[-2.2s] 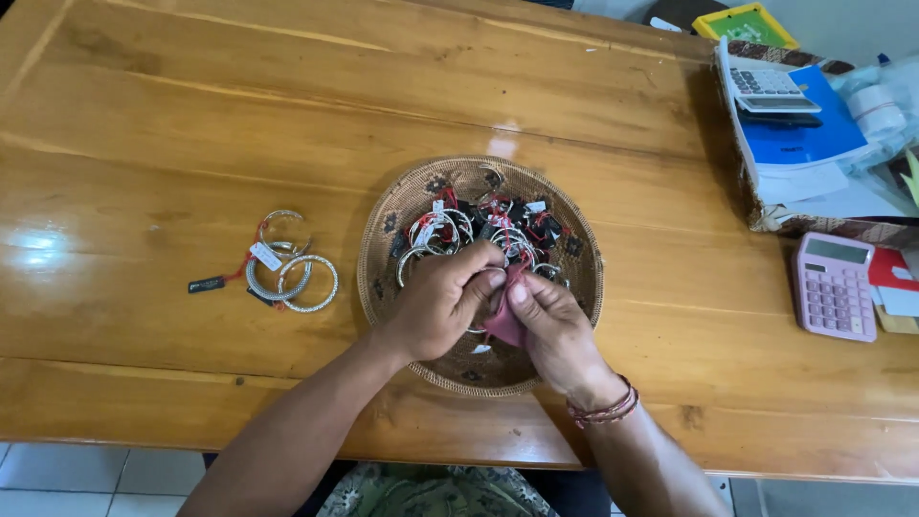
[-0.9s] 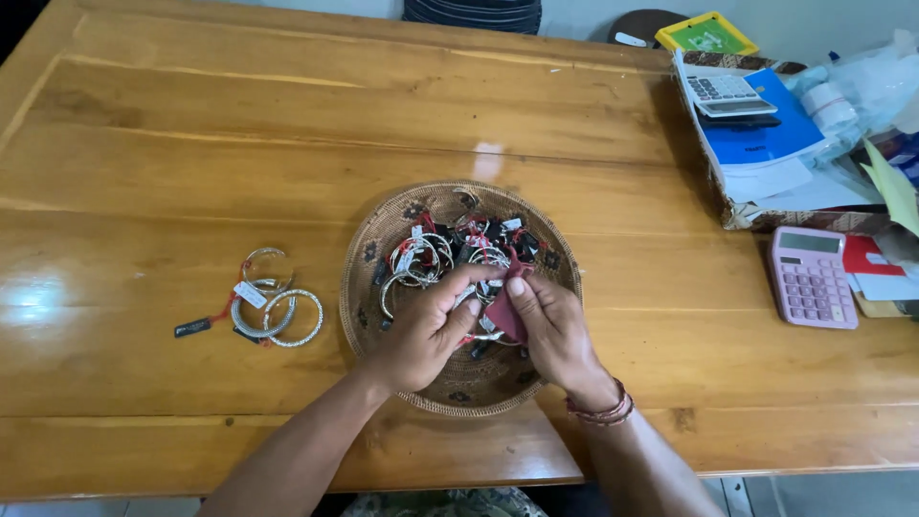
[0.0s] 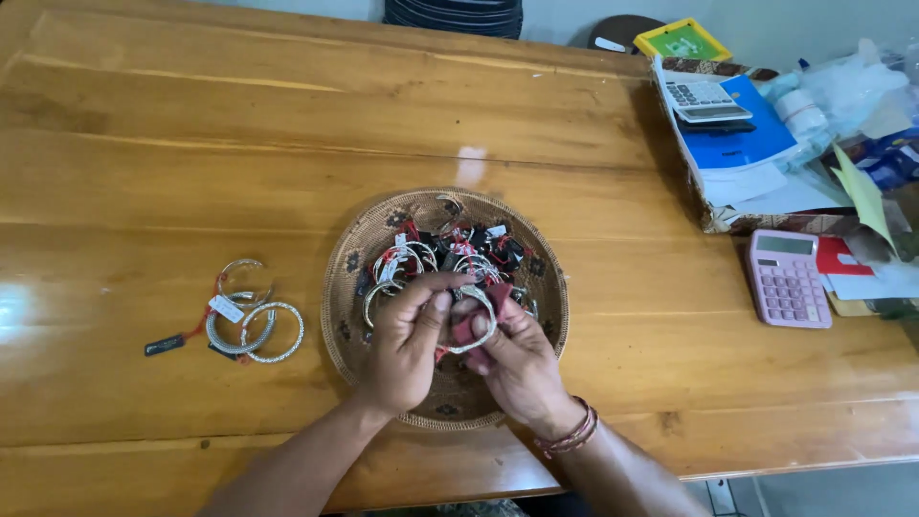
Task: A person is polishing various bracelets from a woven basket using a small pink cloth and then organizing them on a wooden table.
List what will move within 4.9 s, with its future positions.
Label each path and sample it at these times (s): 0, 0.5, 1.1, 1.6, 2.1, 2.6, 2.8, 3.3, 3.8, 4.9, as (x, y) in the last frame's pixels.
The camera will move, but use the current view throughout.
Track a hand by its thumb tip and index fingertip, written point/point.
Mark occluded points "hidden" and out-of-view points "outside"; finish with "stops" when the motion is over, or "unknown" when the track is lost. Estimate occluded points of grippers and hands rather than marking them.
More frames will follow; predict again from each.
small pink polishing cloth: (485, 313) (504, 297) (503, 297) (459, 310) (454, 331) (469, 315) (447, 326) (449, 346) (477, 341) (492, 339)
silver cuff bracelet with tag: (468, 319) (447, 298) (444, 295) (454, 298) (455, 305) (457, 304) (456, 301) (465, 308) (462, 326) (472, 344)
left hand: (446, 299)/(470, 282) (418, 282)/(441, 256) (410, 279)/(436, 256) (423, 281)/(451, 257) (423, 287)/(446, 265) (435, 286)/(457, 271) (430, 283)/(457, 264) (432, 301)/(458, 279) (445, 307)/(468, 290) (471, 326)/(484, 289)
right hand: (479, 321)/(465, 308) (502, 292)/(503, 281) (501, 290)/(497, 274) (510, 300)/(491, 305) (476, 316)/(456, 331) (481, 311)/(468, 335) (475, 329)/(460, 344) (470, 338)/(454, 328) (508, 324)/(479, 347) (489, 303)/(486, 351)

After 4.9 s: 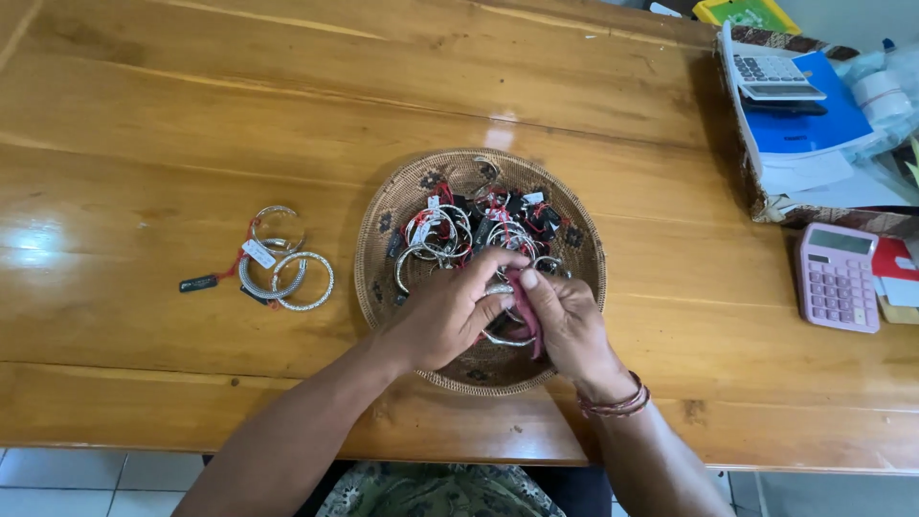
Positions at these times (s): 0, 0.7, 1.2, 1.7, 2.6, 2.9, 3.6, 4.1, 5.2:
small pink polishing cloth: (527, 310) (536, 333) (525, 328) (525, 322) (518, 305) (505, 292) (515, 277) (524, 281) (526, 280)
silver cuff bracelet with tag: (507, 313) (513, 327) (508, 312) (508, 307) (506, 303) (486, 285) (478, 280) (499, 287) (513, 269)
left hand: (508, 295)/(525, 258) (519, 303)/(517, 305) (510, 297)/(515, 296) (502, 295)/(530, 287) (512, 284)/(512, 273) (495, 263)/(493, 258) (479, 254)/(477, 257) (518, 290)/(507, 271) (519, 302)/(516, 302)
right hand: (527, 273)/(519, 322) (532, 281)/(528, 332) (530, 284)/(519, 329) (531, 290)/(510, 311) (527, 296)/(526, 304) (517, 316)/(510, 257) (546, 288)/(535, 262) (524, 287)/(518, 279) (535, 256)/(531, 279)

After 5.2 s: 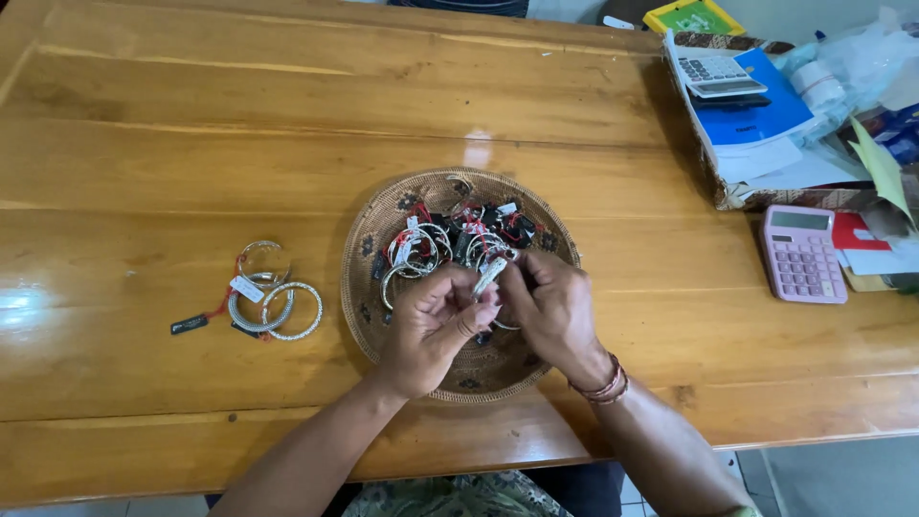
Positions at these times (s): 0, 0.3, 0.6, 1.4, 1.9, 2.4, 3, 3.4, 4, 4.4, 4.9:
silver cuff bracelet with tag: (490, 277) (491, 270) (489, 273) (482, 276) (482, 280) (488, 282) (482, 281) (480, 273) (480, 271) (475, 266) (477, 261)
left hand: (497, 307)/(494, 307) (486, 296)/(494, 299) (484, 302)/(487, 311) (481, 304)/(485, 325) (484, 307)/(488, 330) (480, 305)/(487, 326) (474, 297)/(491, 318) (463, 291)/(484, 312) (461, 289)/(484, 299) (471, 284)/(475, 280) (475, 289)/(477, 280)
right hand: (511, 264)/(510, 286) (503, 263)/(499, 285) (491, 274)/(489, 291) (498, 275)/(494, 266) (494, 280)/(497, 275) (504, 275)/(502, 284) (507, 278)/(496, 292) (511, 269)/(494, 287) (531, 263)/(508, 296) (513, 279)/(497, 276) (525, 276)/(498, 311)

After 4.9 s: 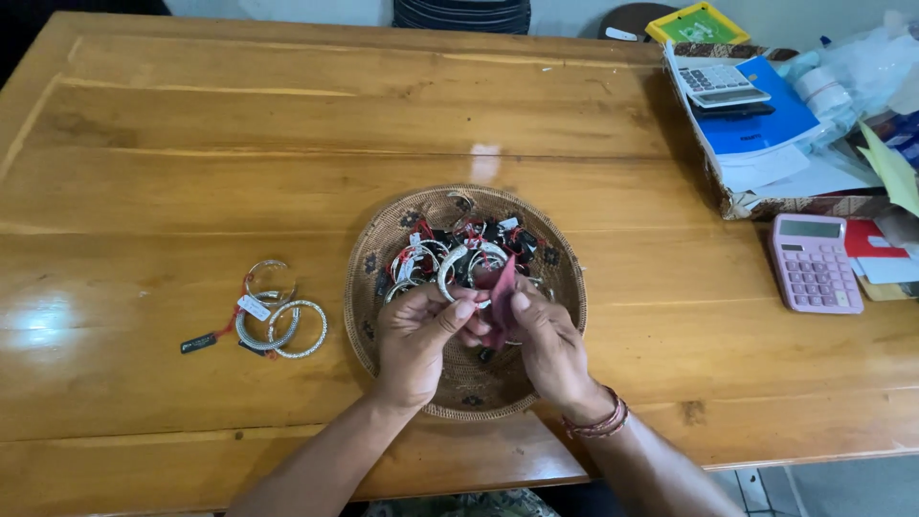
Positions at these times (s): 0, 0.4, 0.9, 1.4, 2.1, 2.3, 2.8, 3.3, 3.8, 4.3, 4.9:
small pink polishing cloth: (503, 299) (511, 319) (533, 333) (542, 334) (526, 302) (540, 288) (504, 318) (470, 346) (483, 338) (485, 324) (489, 340)
silver cuff bracelet with tag: (471, 276) (481, 284) (492, 299) (508, 325) (510, 322) (473, 277) (486, 286) (468, 307) (480, 321) (481, 321) (477, 312)
left hand: (470, 304)/(473, 295) (481, 314)/(482, 306) (492, 329)/(494, 324) (497, 344)/(497, 346) (495, 339)/(500, 337) (457, 299)/(466, 295) (472, 305)/(482, 306) (478, 323)/(474, 284) (466, 321)/(475, 282) (459, 315)/(476, 281) (459, 306)/(477, 278)
right hand: (519, 290)/(493, 326) (511, 296)/(497, 293) (533, 280)/(521, 321) (542, 294)/(526, 311) (542, 270)/(516, 306) (567, 266)/(537, 285) (517, 296)/(501, 320) (476, 327)/(468, 344) (493, 312)/(472, 351) (507, 299)/(487, 340) (503, 314)/(489, 347)

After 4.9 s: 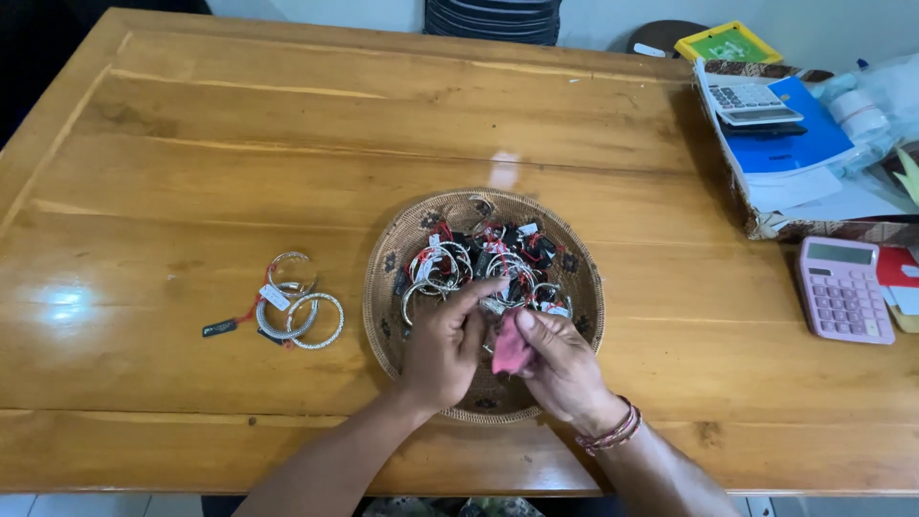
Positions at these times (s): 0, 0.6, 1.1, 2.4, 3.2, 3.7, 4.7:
small pink polishing cloth: (510, 345) (513, 350) (539, 337) (486, 370) (535, 301) (595, 294) (528, 294)
silver cuff bracelet with tag: (500, 316) (519, 308) (531, 309) (512, 323) (526, 317) (508, 292) (514, 309)
left hand: (481, 309)/(501, 282) (508, 300)/(531, 275) (525, 302)/(551, 289) (523, 315)/(545, 304) (518, 290)/(556, 292) (475, 275)/(491, 296) (491, 276)/(507, 302)
right hand: (525, 320)/(509, 352) (517, 333)/(505, 339) (550, 300)/(533, 348) (510, 360)/(535, 311) (558, 273)/(545, 305) (630, 251)/(593, 299) (538, 272)/(527, 320)

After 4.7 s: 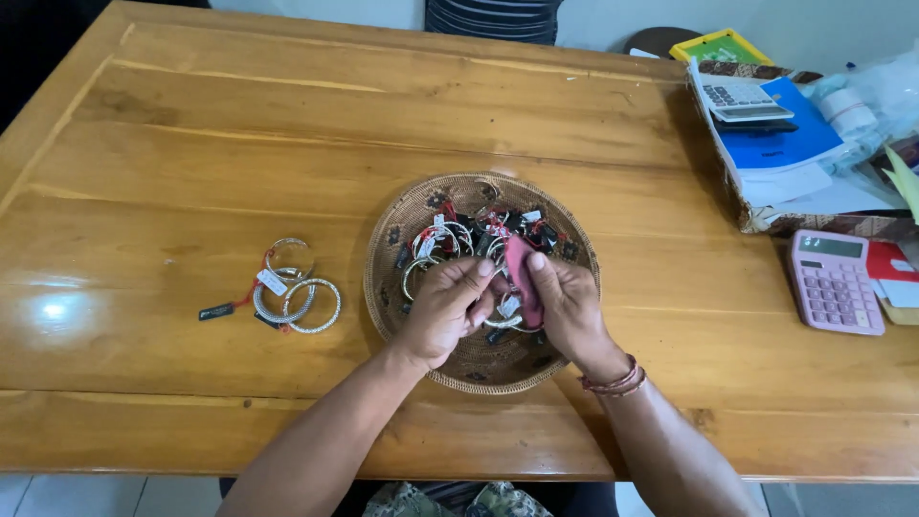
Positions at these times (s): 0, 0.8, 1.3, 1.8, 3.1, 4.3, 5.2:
small pink polishing cloth: (524, 279) (530, 291) (546, 270) (534, 293) (553, 284) (542, 318) (554, 313)
silver cuff bracelet with tag: (510, 293) (528, 296) (528, 301) (520, 303) (526, 295) (530, 297) (535, 300)
left hand: (488, 259)/(504, 285) (519, 308)/(536, 313) (516, 309)/(527, 314) (519, 315)/(521, 324) (507, 303)/(509, 308) (534, 328)/(530, 335) (546, 340)/(527, 354)
right hand: (534, 256)/(523, 305) (522, 283)/(512, 288) (539, 268)/(523, 302) (527, 283)/(517, 303) (537, 280)/(520, 278) (554, 276)/(524, 285) (556, 279)/(523, 280)

